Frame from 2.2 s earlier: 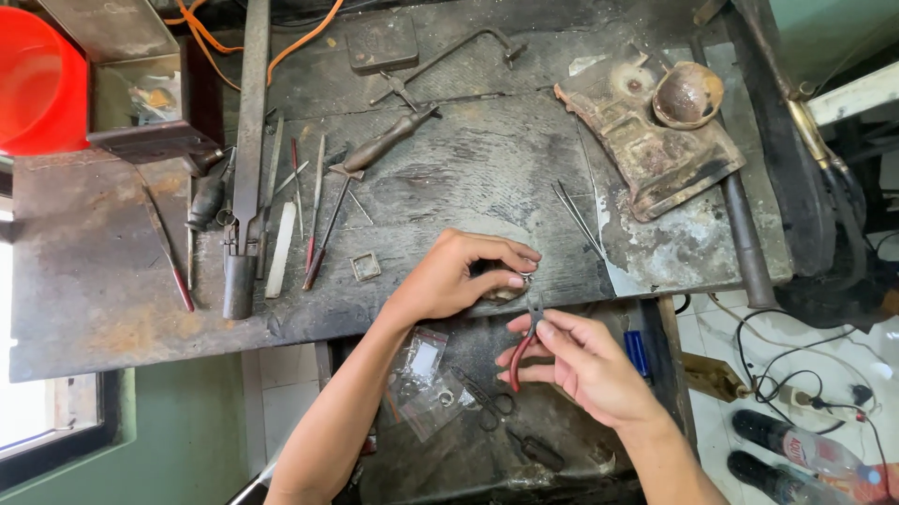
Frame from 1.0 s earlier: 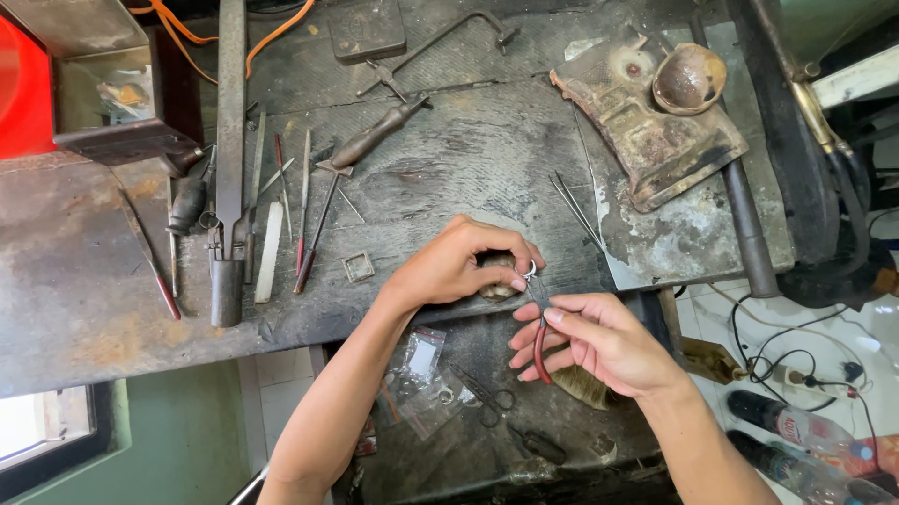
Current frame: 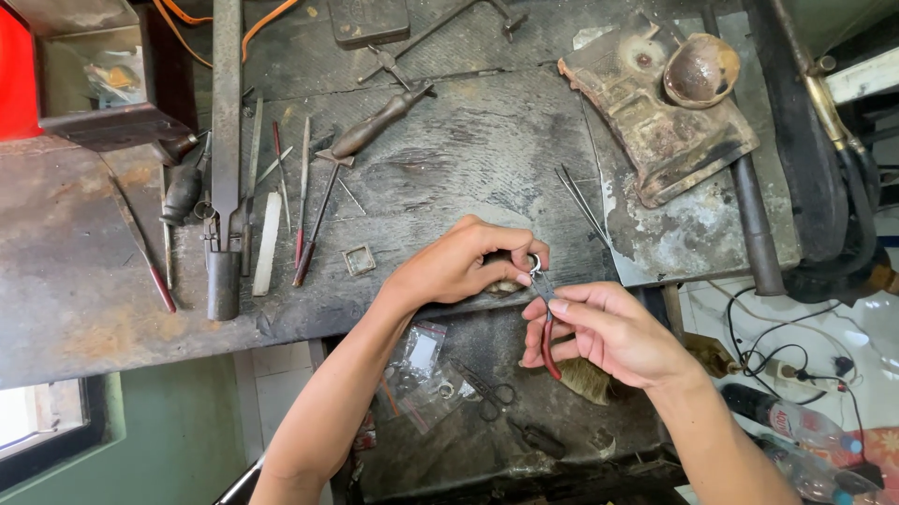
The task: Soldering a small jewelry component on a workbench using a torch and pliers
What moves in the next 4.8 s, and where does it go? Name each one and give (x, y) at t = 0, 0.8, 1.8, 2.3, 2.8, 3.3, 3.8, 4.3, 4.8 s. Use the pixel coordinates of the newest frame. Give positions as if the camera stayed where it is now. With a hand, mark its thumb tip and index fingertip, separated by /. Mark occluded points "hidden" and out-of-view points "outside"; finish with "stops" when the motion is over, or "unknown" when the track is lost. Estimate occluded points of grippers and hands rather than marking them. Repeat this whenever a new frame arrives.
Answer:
left hand: (535, 281)/(525, 272) (535, 279)/(525, 272) (535, 279)/(527, 272) (535, 281)/(527, 273) (534, 281)/(525, 273) (534, 281)/(524, 274) (534, 284)/(538, 257) (531, 284)/(548, 255) (532, 284)/(547, 258)
right hand: (553, 306)/(527, 321) (548, 303)/(539, 326) (550, 306)/(538, 331) stops

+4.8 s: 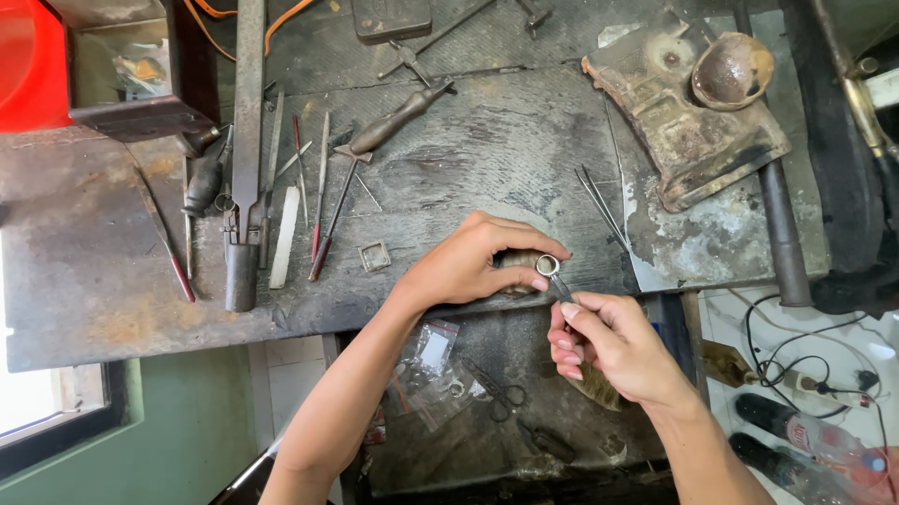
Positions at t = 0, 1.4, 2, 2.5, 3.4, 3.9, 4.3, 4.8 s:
left hand: (550, 286)/(566, 260) (546, 280)/(546, 276) stops
right hand: (561, 308)/(557, 338) (564, 313)/(532, 314) (563, 316)/(532, 316) (565, 316)/(532, 317) (563, 309)/(538, 322) (562, 309)/(544, 327) stops

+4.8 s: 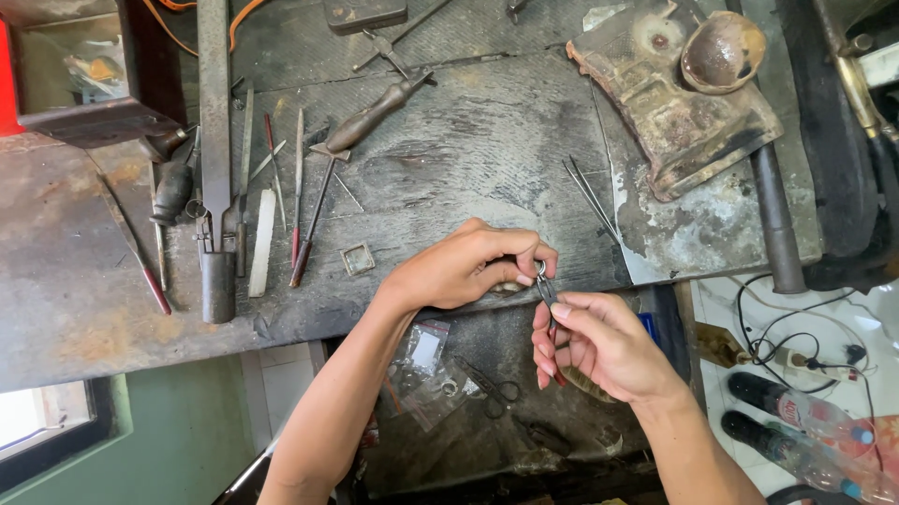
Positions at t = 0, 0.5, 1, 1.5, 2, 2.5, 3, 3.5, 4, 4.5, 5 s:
red-handled pliers: (552, 314) (551, 313) (551, 313) (551, 312) (543, 308) (540, 311) (541, 302) (540, 294) stops
small silver ring: (539, 268) (540, 267) (540, 267) (540, 268) (533, 261) (531, 261) (534, 255) (529, 246) stops
left hand: (536, 280)/(530, 279) (535, 280)/(528, 279) (535, 281)/(529, 280) (534, 281)/(529, 280) (533, 267)/(551, 249) (532, 268)/(548, 261) (532, 256)/(551, 253) (529, 252)/(545, 243) stops
right hand: (553, 309)/(535, 332) (551, 310)/(541, 333) (552, 310)/(539, 332) (550, 310)/(536, 331) (545, 312)/(521, 315) (549, 306)/(518, 310) (548, 301)/(517, 307) (545, 289)/(516, 300) (549, 288)/(523, 304) (545, 282)/(532, 310) (544, 281)/(533, 312)

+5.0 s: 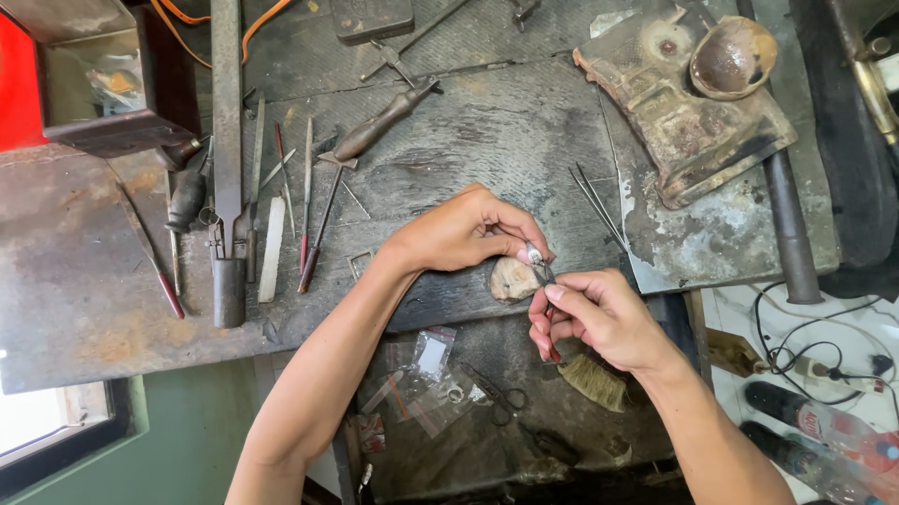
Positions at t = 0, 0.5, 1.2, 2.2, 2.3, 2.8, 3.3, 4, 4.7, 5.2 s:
right hand: (548, 289)/(537, 320) (547, 290)/(538, 318) (545, 291)/(534, 317) (543, 292)/(539, 326) (543, 293)/(541, 330) (542, 292)/(543, 331) (543, 293)/(547, 335) (541, 293)/(546, 337) (549, 293)/(536, 321) (552, 305)/(523, 309)

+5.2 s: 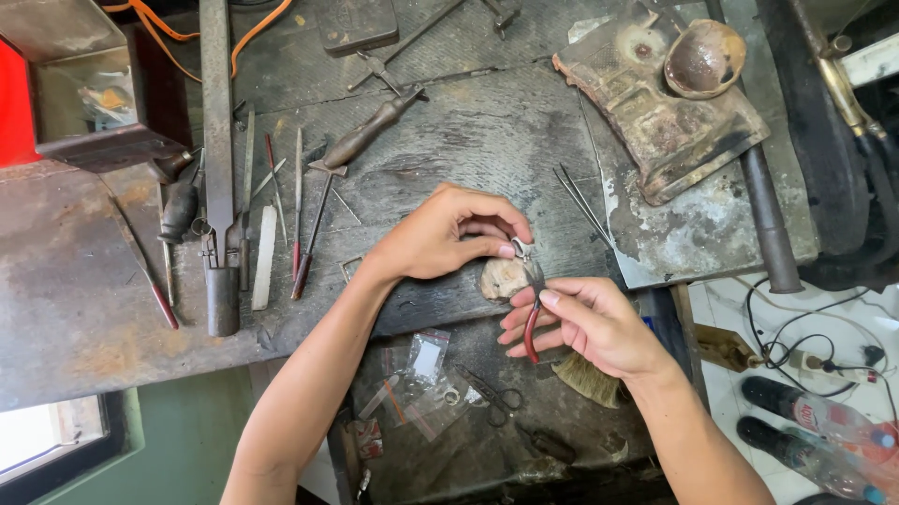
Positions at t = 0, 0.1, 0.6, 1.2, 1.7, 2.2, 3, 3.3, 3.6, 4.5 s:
right hand: (540, 302)/(513, 307) (540, 303)/(515, 306) (542, 298)/(517, 306) (539, 291)/(519, 308) (538, 289)/(520, 309) (536, 289)/(525, 315) (538, 290)/(519, 307) (536, 286)/(521, 313) (535, 287)/(526, 314) (538, 283)/(536, 316)

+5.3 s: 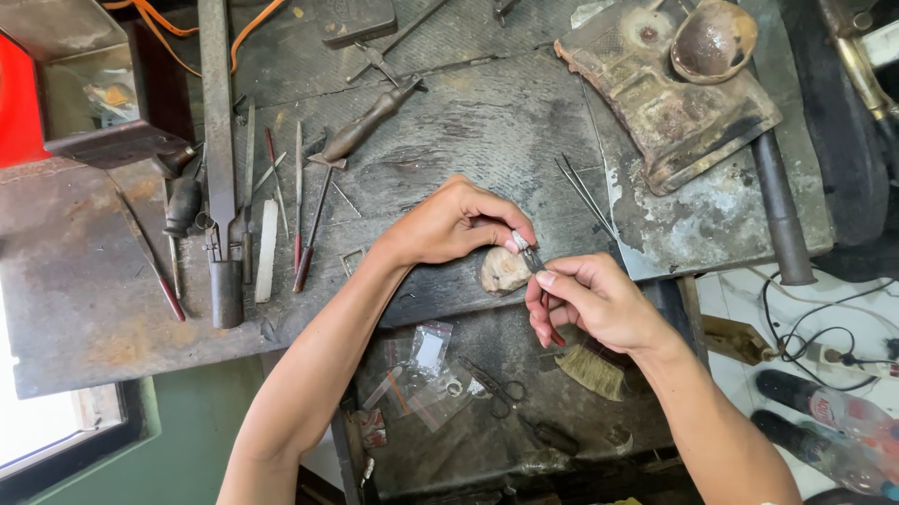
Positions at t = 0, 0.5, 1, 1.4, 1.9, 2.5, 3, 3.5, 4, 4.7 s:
red-handled pliers: (541, 282) (541, 280) (545, 279) (565, 306) (553, 295) (550, 291) (544, 294) stops
right hand: (539, 278)/(534, 310) (540, 277)/(539, 309) (547, 279)/(543, 308) (566, 296)/(555, 320) (553, 288)/(537, 312) (549, 281)/(530, 304) (544, 284)/(524, 302) (541, 283)/(523, 302) (535, 273)/(528, 307) (536, 273)/(539, 307)

